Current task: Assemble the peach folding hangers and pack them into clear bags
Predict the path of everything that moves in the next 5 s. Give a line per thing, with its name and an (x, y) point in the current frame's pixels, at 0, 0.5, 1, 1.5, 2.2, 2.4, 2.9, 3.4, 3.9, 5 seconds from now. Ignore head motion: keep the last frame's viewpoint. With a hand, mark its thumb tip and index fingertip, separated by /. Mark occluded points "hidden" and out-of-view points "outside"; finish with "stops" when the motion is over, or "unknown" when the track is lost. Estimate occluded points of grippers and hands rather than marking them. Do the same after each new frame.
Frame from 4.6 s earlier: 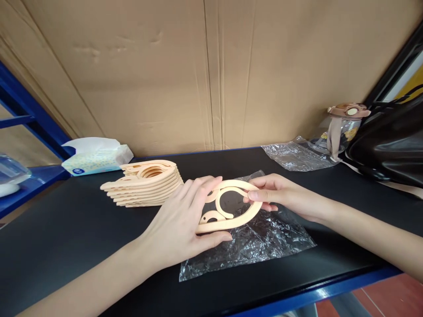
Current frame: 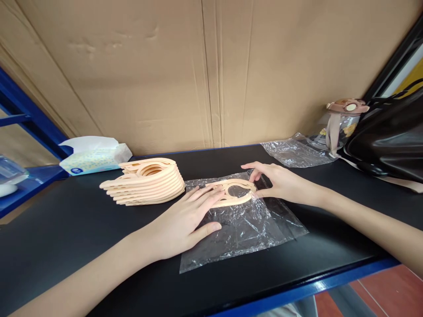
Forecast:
peach folding hanger: (230, 192) (225, 192) (215, 193) (219, 194) (215, 195) stops
peach folding hanger: (143, 172) (143, 172) (143, 172) (143, 172) (143, 172) (143, 172) (145, 170) (154, 158) (228, 208) (268, 183)
left hand: (221, 225)/(226, 193) (223, 226)/(225, 190) (222, 225)/(224, 191) (218, 218)/(221, 190) (188, 183)/(190, 146) (165, 188)/(159, 149) (153, 179)/(150, 159) (166, 180)/(153, 142) (226, 236)/(223, 187) (211, 224)/(218, 184)
right hand: (251, 197)/(240, 170) (248, 193)/(238, 168) (243, 190)/(234, 165) (250, 190)/(240, 172) (249, 190)/(240, 174) (250, 192)/(239, 177) (252, 192)/(238, 177) (254, 176)/(248, 170) (247, 200)/(235, 188) (274, 204)/(255, 169)

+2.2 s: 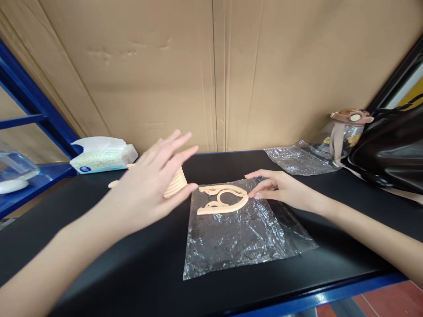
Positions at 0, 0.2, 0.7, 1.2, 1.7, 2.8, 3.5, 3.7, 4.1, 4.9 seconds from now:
peach folding hanger: (155, 172) (155, 172) (156, 172) (167, 161) (236, 213) (274, 190) (283, 202) (286, 206) (281, 209) (284, 204)
left hand: (198, 186)/(200, 151) (175, 190)/(170, 152) (164, 181)/(160, 161) (178, 183)/(165, 145) (232, 240)/(230, 192) (218, 227)/(225, 189) (212, 276)/(226, 205) stops
right hand: (255, 195)/(245, 180) (256, 198)/(245, 182) (257, 198)/(243, 182) (259, 182)/(253, 175) (254, 206)/(242, 193) (279, 211)/(261, 175) unknown

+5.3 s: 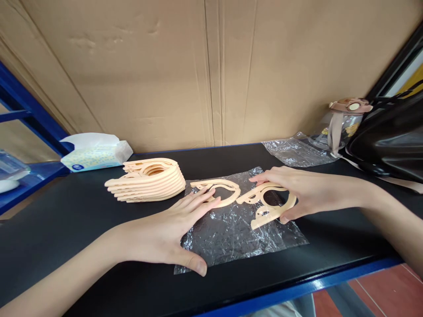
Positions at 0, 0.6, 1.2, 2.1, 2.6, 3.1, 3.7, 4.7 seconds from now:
peach folding hanger: (268, 203) (260, 214) (251, 221) (234, 228) (225, 229) (222, 229) stops
right hand: (283, 222)/(251, 181) (274, 236)/(239, 182) (279, 232)/(243, 184) (266, 224)/(235, 182) (257, 226)/(233, 183) (252, 229)/(231, 184) (259, 189)/(248, 166) (259, 186)/(250, 165)

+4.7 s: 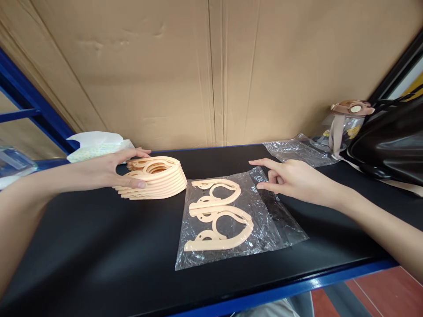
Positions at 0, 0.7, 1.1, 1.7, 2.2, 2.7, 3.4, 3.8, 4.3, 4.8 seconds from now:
peach folding hanger: (220, 228) (220, 228) (220, 228) (220, 228) (220, 228) (220, 228) (228, 237) (224, 238) stops
peach folding hanger: (151, 168) (221, 196) (227, 184) (239, 202) (272, 164) (277, 188) (259, 192) (252, 195) (243, 196) (225, 198)
clear plastic bag: (236, 215) (236, 215) (236, 215) (236, 215) (236, 215) (235, 214) (246, 227) stops
left hand: (150, 176)/(151, 155) (218, 219)/(211, 176) (208, 205)/(207, 166) (223, 220)/(221, 183) (209, 201)/(217, 185) (208, 204)/(219, 197) (209, 210)/(224, 205) (187, 190)/(203, 183) (190, 190)/(201, 185) (190, 189)/(205, 183)
right hand: (259, 185)/(250, 164) (248, 197)/(250, 203) (254, 176)/(259, 186) (242, 231)/(230, 177) (272, 178)/(264, 152) (282, 200)/(266, 181) (265, 204)/(258, 183) (261, 211)/(250, 179) (265, 209)/(255, 184) (246, 208)/(239, 181)

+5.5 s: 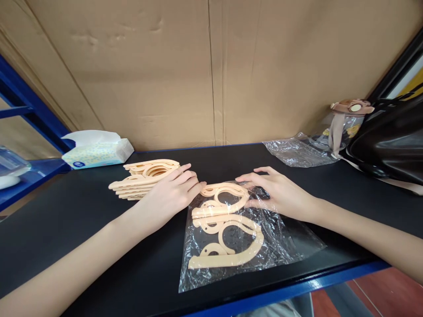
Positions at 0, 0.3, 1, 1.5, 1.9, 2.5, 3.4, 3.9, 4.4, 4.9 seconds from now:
peach folding hanger: (148, 173) (148, 173) (148, 173) (151, 171) (151, 171) (155, 168) (226, 194) (228, 191) (243, 196) (253, 191)
left hand: (190, 187)/(204, 183) (191, 189)/(203, 186) (163, 182)/(165, 150) (147, 180)/(153, 160) (153, 184)/(152, 156) (160, 179)/(159, 148) (212, 216)/(215, 173) (211, 212)/(214, 171) (225, 215)/(225, 173) (221, 229)/(224, 170)
right hand: (245, 206)/(237, 183) (244, 204)/(236, 184) (249, 195)/(239, 182) (259, 178)/(247, 180) (261, 173)/(253, 170) (261, 175)/(254, 170) (255, 196)/(243, 193) (254, 188)/(253, 183) (248, 223)/(240, 167) (260, 211)/(242, 171)

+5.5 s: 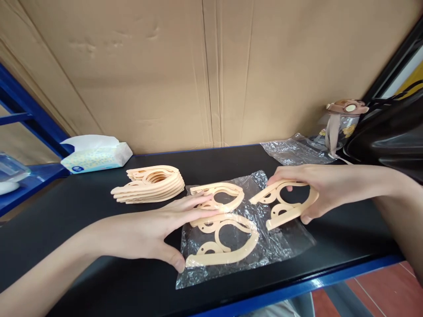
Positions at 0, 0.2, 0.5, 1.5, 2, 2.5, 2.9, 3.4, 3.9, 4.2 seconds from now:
peach folding hanger: (284, 202) (273, 209) (278, 193) (276, 205) (270, 200) (262, 210) (256, 220) (236, 230) (227, 232) (224, 233)
left hand: (188, 265)/(224, 211) (192, 261)/(220, 208) (193, 267)/(220, 209) (189, 267)/(218, 215) (187, 267)/(217, 207) (187, 267)/(217, 205) stops
right hand: (301, 212)/(269, 190) (290, 227)/(258, 195) (291, 211)/(263, 182) (303, 225)/(258, 194) (292, 216)/(255, 189) unknown

